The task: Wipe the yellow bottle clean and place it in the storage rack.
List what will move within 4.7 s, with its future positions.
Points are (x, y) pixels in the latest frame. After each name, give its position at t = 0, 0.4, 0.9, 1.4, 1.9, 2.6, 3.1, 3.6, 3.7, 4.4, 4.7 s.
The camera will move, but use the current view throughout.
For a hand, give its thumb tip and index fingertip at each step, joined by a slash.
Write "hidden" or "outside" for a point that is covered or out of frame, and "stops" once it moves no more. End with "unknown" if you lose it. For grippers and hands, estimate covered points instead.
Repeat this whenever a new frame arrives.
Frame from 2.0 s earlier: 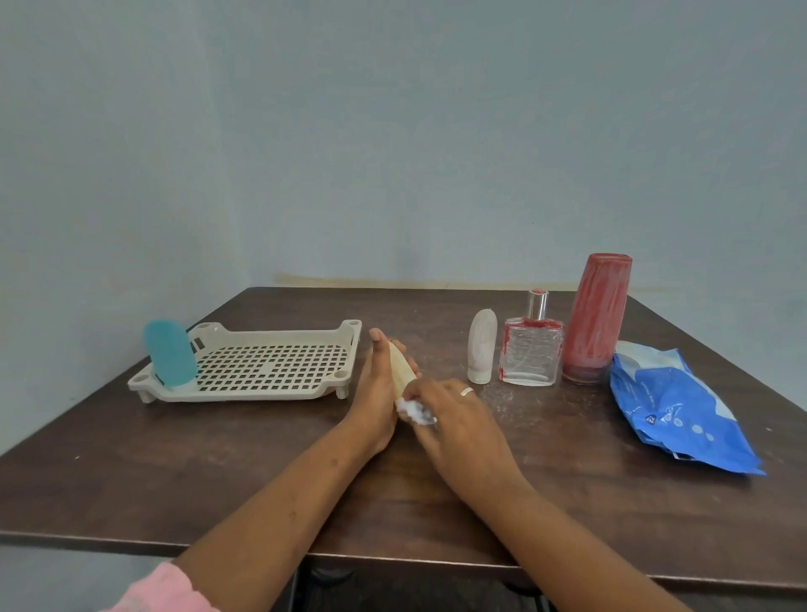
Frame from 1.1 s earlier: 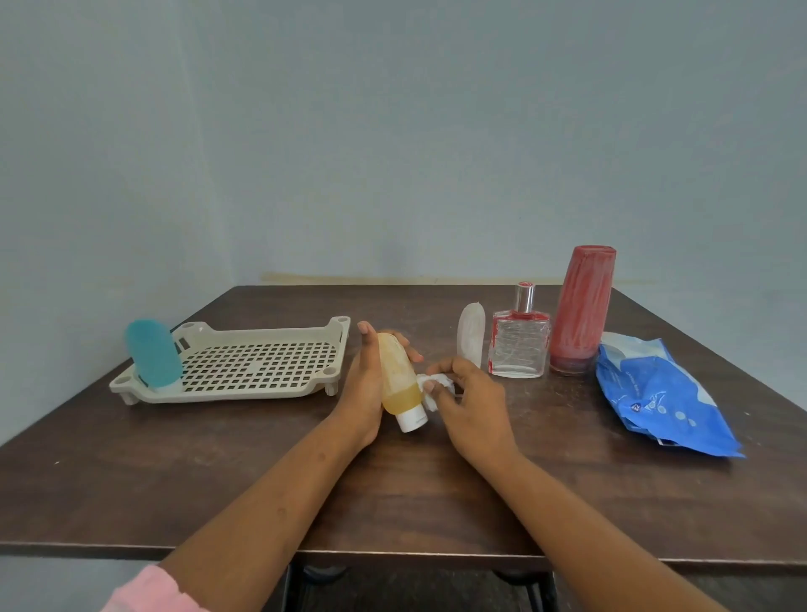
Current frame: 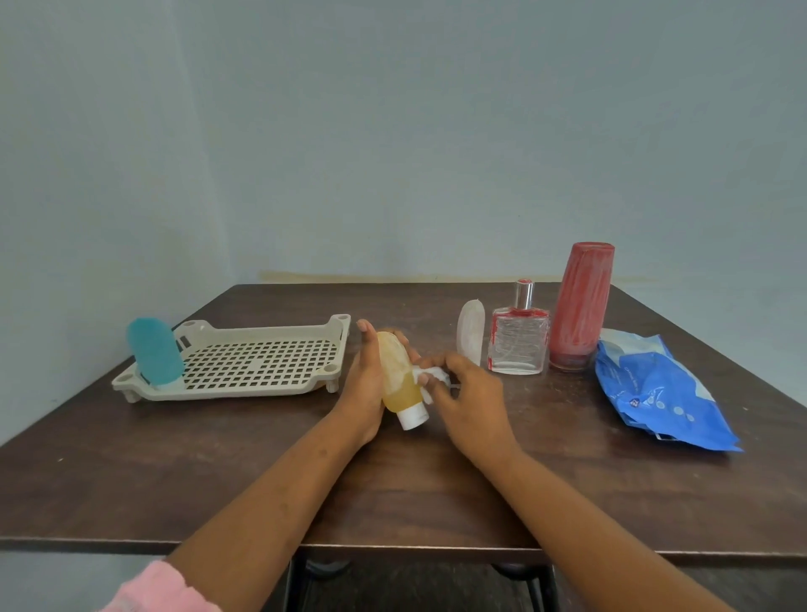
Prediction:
left hand: (364, 314)/(411, 346) (366, 315)/(413, 347) (364, 315)/(415, 348) (364, 315)/(413, 349) (363, 316)/(408, 347) (386, 324)/(407, 357) (387, 322)/(412, 351) (376, 324)/(433, 354) (368, 321)/(432, 353) (367, 319)/(415, 348) (366, 318)/(412, 347)
right hand: (422, 373)/(422, 373) (426, 372)/(425, 368) (426, 368)/(422, 364) (424, 369)/(421, 365) (409, 378)/(405, 368) (409, 380)/(401, 369) (410, 384)/(404, 376) (423, 372)/(415, 362) (410, 383)/(404, 376) (429, 368)/(427, 364) (433, 365)/(430, 364)

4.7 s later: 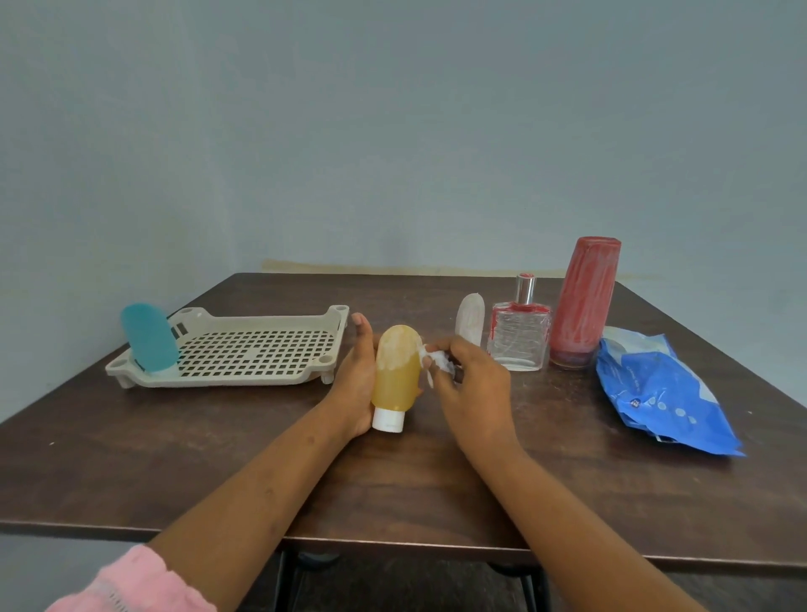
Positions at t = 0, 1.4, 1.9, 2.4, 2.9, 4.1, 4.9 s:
crumpled white wet wipe: (438, 362) (420, 367) (427, 365) (411, 377) (408, 384) (395, 374) (405, 362)
left hand: (361, 309)/(409, 340) (375, 313)/(419, 338) (379, 316)/(419, 337) (386, 314)/(421, 340) (392, 313)/(422, 347) (399, 318)/(421, 343) (386, 319)/(421, 340)
right hand: (429, 358)/(426, 357) (411, 365)/(417, 350) (418, 364)/(433, 346) (401, 376)/(393, 360) (401, 391)/(388, 378) (401, 375)/(393, 368) (406, 361)/(403, 358)

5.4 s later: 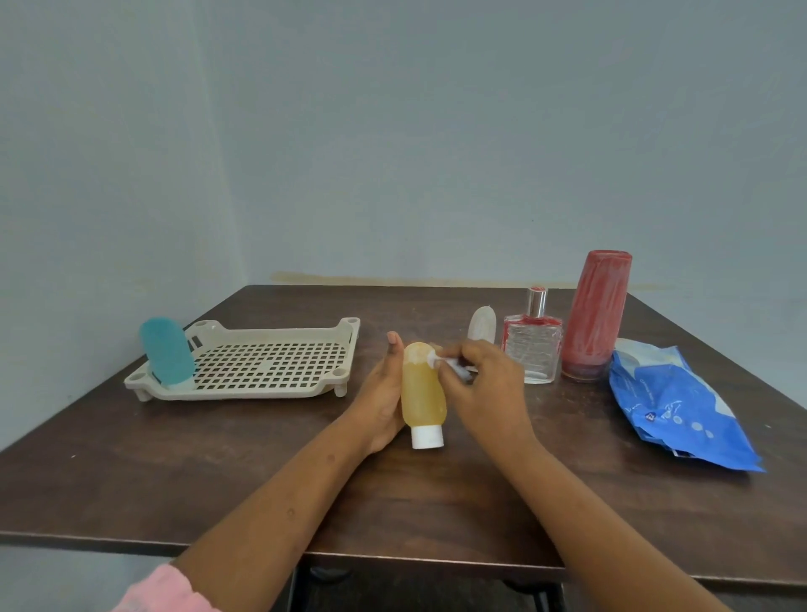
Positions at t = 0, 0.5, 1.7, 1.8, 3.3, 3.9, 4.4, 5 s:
crumpled white wet wipe: (449, 365) (442, 371) (449, 362) (447, 362) (449, 358) (428, 378) (444, 364) (437, 365)
left hand: (395, 331)/(437, 355) (390, 328)/(430, 356) (383, 327)/(438, 357) (382, 326)/(436, 356) (379, 324)/(439, 357) stops
right hand: (438, 359)/(437, 358) (431, 368)/(430, 363) (438, 357)/(437, 349) (437, 359)/(435, 350) (440, 354)/(440, 345) (421, 376)/(419, 372) (435, 361)/(435, 357) (428, 360)/(425, 352)

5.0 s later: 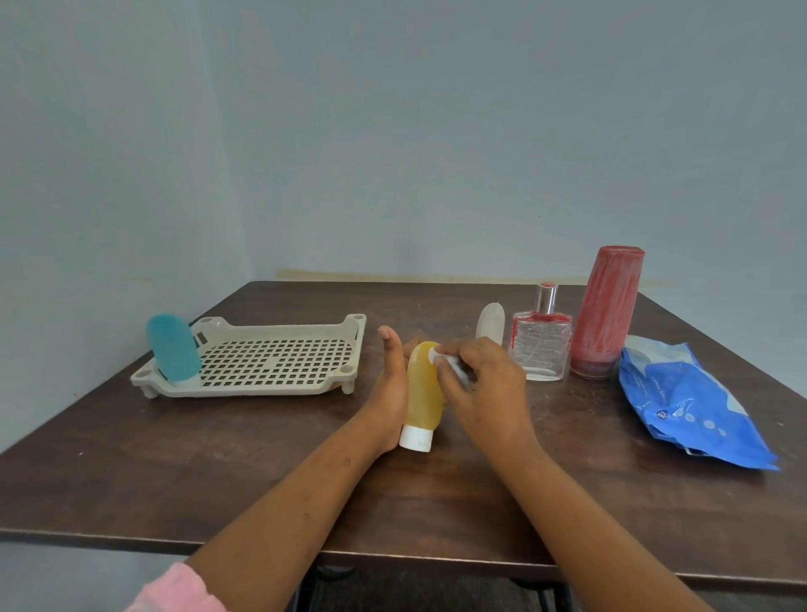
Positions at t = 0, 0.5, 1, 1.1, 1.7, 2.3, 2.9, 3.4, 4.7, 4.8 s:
yellow bottle with white cap: (422, 395) (424, 395) (419, 394) (418, 394) (422, 393) (417, 388) (419, 390) (417, 391) (394, 364) (390, 360)
crumpled white wet wipe: (446, 362) (422, 341) (429, 384) (433, 382) (454, 369) (445, 425) (452, 354) (448, 400) (424, 417) (415, 412)
left hand: (382, 322)/(443, 353) (379, 324)/(445, 362) (376, 323)/(428, 367) (382, 323)/(430, 368) (386, 322)/(445, 357) (379, 321)/(439, 354) (379, 320)/(428, 345) (378, 320)/(446, 356) (347, 310)/(394, 324) (343, 308)/(383, 321)
right hand: (437, 357)/(434, 349) (427, 344)/(426, 345) (421, 378)/(412, 373) (413, 378)/(405, 373) (449, 354)/(448, 369) (437, 404)/(436, 409) (443, 339)/(444, 340) (442, 386)/(441, 385) (419, 407)/(401, 398) (414, 414)/(397, 397)

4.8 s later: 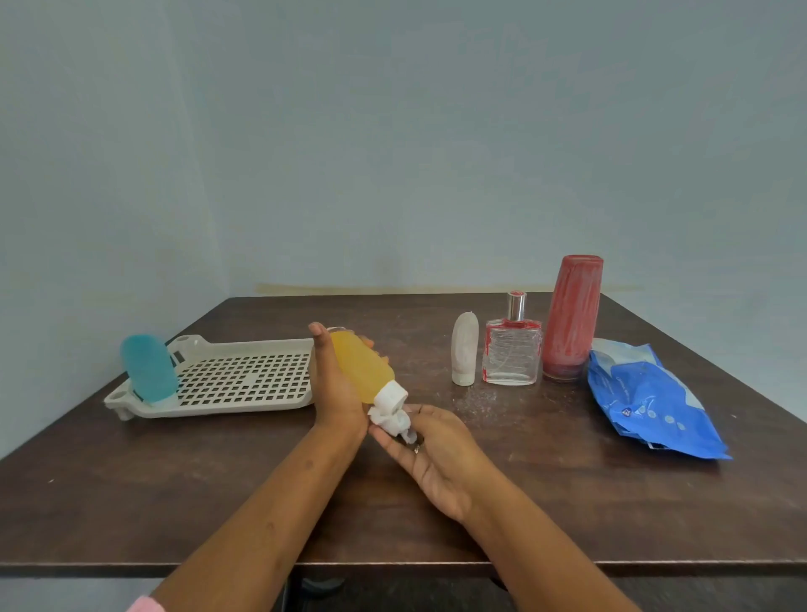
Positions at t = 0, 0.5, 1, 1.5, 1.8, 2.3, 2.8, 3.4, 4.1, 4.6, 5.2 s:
yellow bottle with white cap: (367, 371) (364, 374) (360, 378) (372, 383) (380, 363) (374, 375) (379, 387) stops
crumpled white wet wipe: (393, 421) (410, 406) (428, 401) (415, 423) (401, 429) (410, 445) (416, 453) (425, 394) stops
left hand: (319, 322)/(360, 333) (328, 323)/(348, 335) (330, 325)/(346, 336) (332, 326)/(363, 344) (303, 331)/(388, 325) (288, 323)/(386, 300) (316, 322)/(406, 324) (334, 311)/(411, 326) (357, 310)/(417, 332) (362, 309)/(419, 336) (359, 310)/(421, 339)
right hand: (392, 423)/(375, 408) (409, 393)/(410, 394) (433, 401)/(425, 388) (370, 420)/(392, 410) (401, 381)/(376, 403) (422, 378)/(392, 419) (397, 413)/(394, 443) (412, 394)/(405, 389) (410, 397)/(407, 396) (411, 396)/(407, 394) (411, 393)/(406, 388)

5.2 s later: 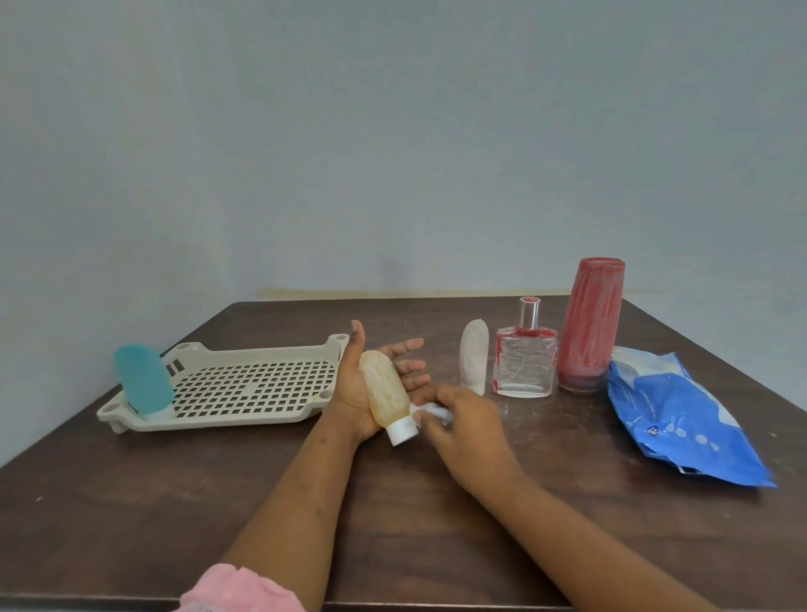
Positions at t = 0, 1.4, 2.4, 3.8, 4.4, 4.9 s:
crumpled white wet wipe: (432, 413) hidden hidden (415, 405) (436, 407) (398, 413)
right hand: (416, 408)/(411, 402) (385, 449)/(375, 456) (392, 440)/(376, 433) (419, 407)/(395, 395) (423, 401)/(415, 400) (401, 415)/(384, 403)

